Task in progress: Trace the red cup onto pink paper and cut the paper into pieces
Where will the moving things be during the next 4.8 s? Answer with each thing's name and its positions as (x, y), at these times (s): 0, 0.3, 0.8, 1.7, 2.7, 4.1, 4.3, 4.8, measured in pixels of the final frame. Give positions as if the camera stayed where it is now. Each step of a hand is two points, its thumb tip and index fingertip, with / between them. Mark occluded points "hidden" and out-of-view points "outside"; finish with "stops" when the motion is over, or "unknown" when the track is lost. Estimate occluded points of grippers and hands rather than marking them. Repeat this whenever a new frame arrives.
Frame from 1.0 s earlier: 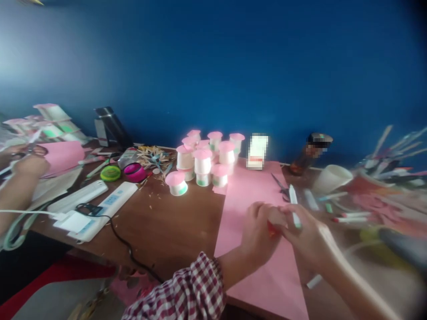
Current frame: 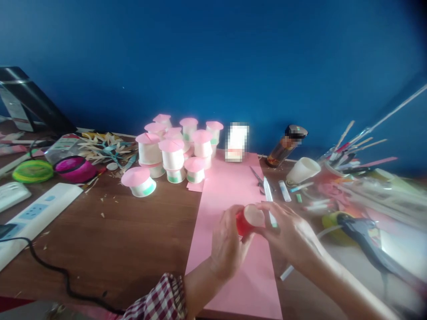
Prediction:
white pen with green end: (270, 201) (270, 201) (248, 177) (221, 199) (222, 199) (273, 204) (279, 215) (280, 245)
left hand: (252, 228)/(245, 210) (251, 227)/(246, 209) (249, 225)/(246, 222) (246, 223)/(244, 226) (246, 223)/(245, 226) (251, 227)/(245, 227) (252, 227)/(245, 226) (257, 228)/(247, 230)
right hand: (257, 223)/(257, 208) (262, 227)/(257, 204) (246, 170)/(243, 177) (215, 193)/(226, 199) (216, 194)/(226, 199) (270, 200)/(274, 213) (277, 214)/(275, 218) (280, 246)/(275, 245)

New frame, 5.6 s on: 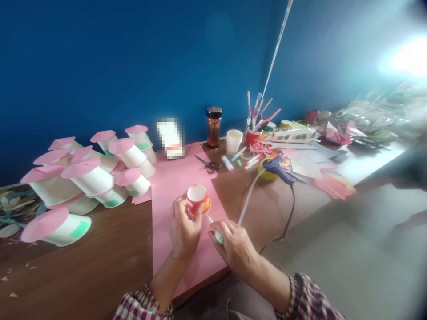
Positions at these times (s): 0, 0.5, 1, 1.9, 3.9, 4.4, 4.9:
white pen with green end: (215, 230) (217, 181) (210, 180) (210, 181) (192, 231) (207, 231) (221, 219)
left hand: (201, 204)/(193, 208) (202, 204)/(189, 200) (200, 204)/(187, 197) (199, 203)/(204, 193) unknown
right hand: (211, 234)/(211, 231) (209, 196)/(209, 190) (203, 197)/(201, 191) (200, 201)/(201, 187) (195, 235)/(187, 229) (210, 236)/(200, 230) (222, 222)/(215, 218)

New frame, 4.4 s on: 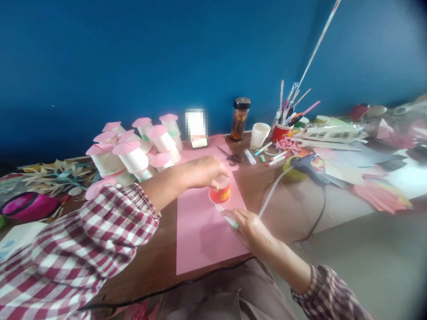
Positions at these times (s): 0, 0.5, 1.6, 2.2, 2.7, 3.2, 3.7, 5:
red paper cup: (220, 189) (221, 189) (168, 207) (190, 237) (186, 240) (178, 237) (180, 235) (182, 231)
white pen with green end: (228, 218) (241, 209) (231, 160) (241, 203) (200, 208) stops
left hand: (222, 184)/(228, 184) (223, 185)/(229, 182) (155, 212)/(163, 178) (185, 242)/(187, 200) (183, 251)/(162, 203) (178, 276)/(180, 268) (177, 277)/(179, 266) (179, 273)/(180, 264)
right hand: (230, 223)/(221, 215) (243, 212)/(237, 207) (231, 175)/(225, 170) (238, 221)/(231, 215) (192, 241)/(190, 220) (191, 238)/(188, 219) (188, 239)/(190, 219) (192, 234)/(191, 219)

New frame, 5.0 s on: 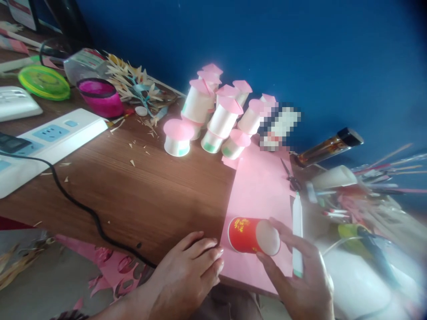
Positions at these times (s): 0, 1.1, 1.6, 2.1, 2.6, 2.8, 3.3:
red paper cup: (254, 236) (253, 231) (253, 232) (253, 233) (254, 234) (258, 238) (269, 243)
left hand: (222, 273)/(225, 263) (221, 269)/(225, 262) (222, 268)/(225, 261) (221, 270)/(224, 261) (224, 273)/(231, 260) (242, 264)/(250, 234) (266, 253)/(284, 235)

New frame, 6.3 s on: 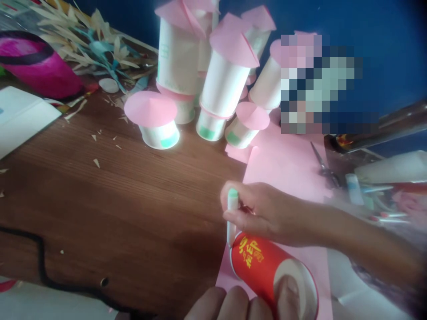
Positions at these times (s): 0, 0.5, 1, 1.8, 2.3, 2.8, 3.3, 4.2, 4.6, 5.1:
red paper cup: hidden hidden hidden (296, 295) (294, 294) (296, 301) outside outside outside outside
white pen with green end: (232, 218) (257, 207) (290, 217) (320, 291) outside outside (356, 300) outside outside outside
right hand: (226, 216)/(241, 217) (260, 200)/(269, 208) (304, 217)/(302, 222) (338, 312)/(332, 302) outside outside outside outside outside outside

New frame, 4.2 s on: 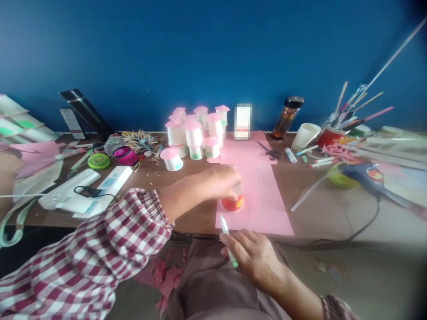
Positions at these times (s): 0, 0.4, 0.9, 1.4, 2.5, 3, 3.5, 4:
red paper cup: (232, 197) (232, 197) (232, 198) (234, 197) (238, 196) (238, 193) (256, 173) (277, 196)
white pen with green end: (229, 242) (219, 222) (220, 222) (225, 222) (264, 209) (279, 221) (294, 223) (326, 236)
left hand: (237, 198)/(239, 189) (237, 197)/(238, 190) (236, 197)/(238, 189) (237, 196)/(238, 190) (239, 196)/(241, 186) (239, 192)/(240, 183) (252, 170)/(254, 153) (272, 197)/(277, 172)
right hand: (227, 250)/(223, 239) (218, 229)/(215, 220) (220, 225)/(217, 218) (226, 225)/(221, 220) (264, 210)/(257, 208) (285, 231)/(270, 221) (297, 238)/(285, 221) (320, 247)/(315, 232)

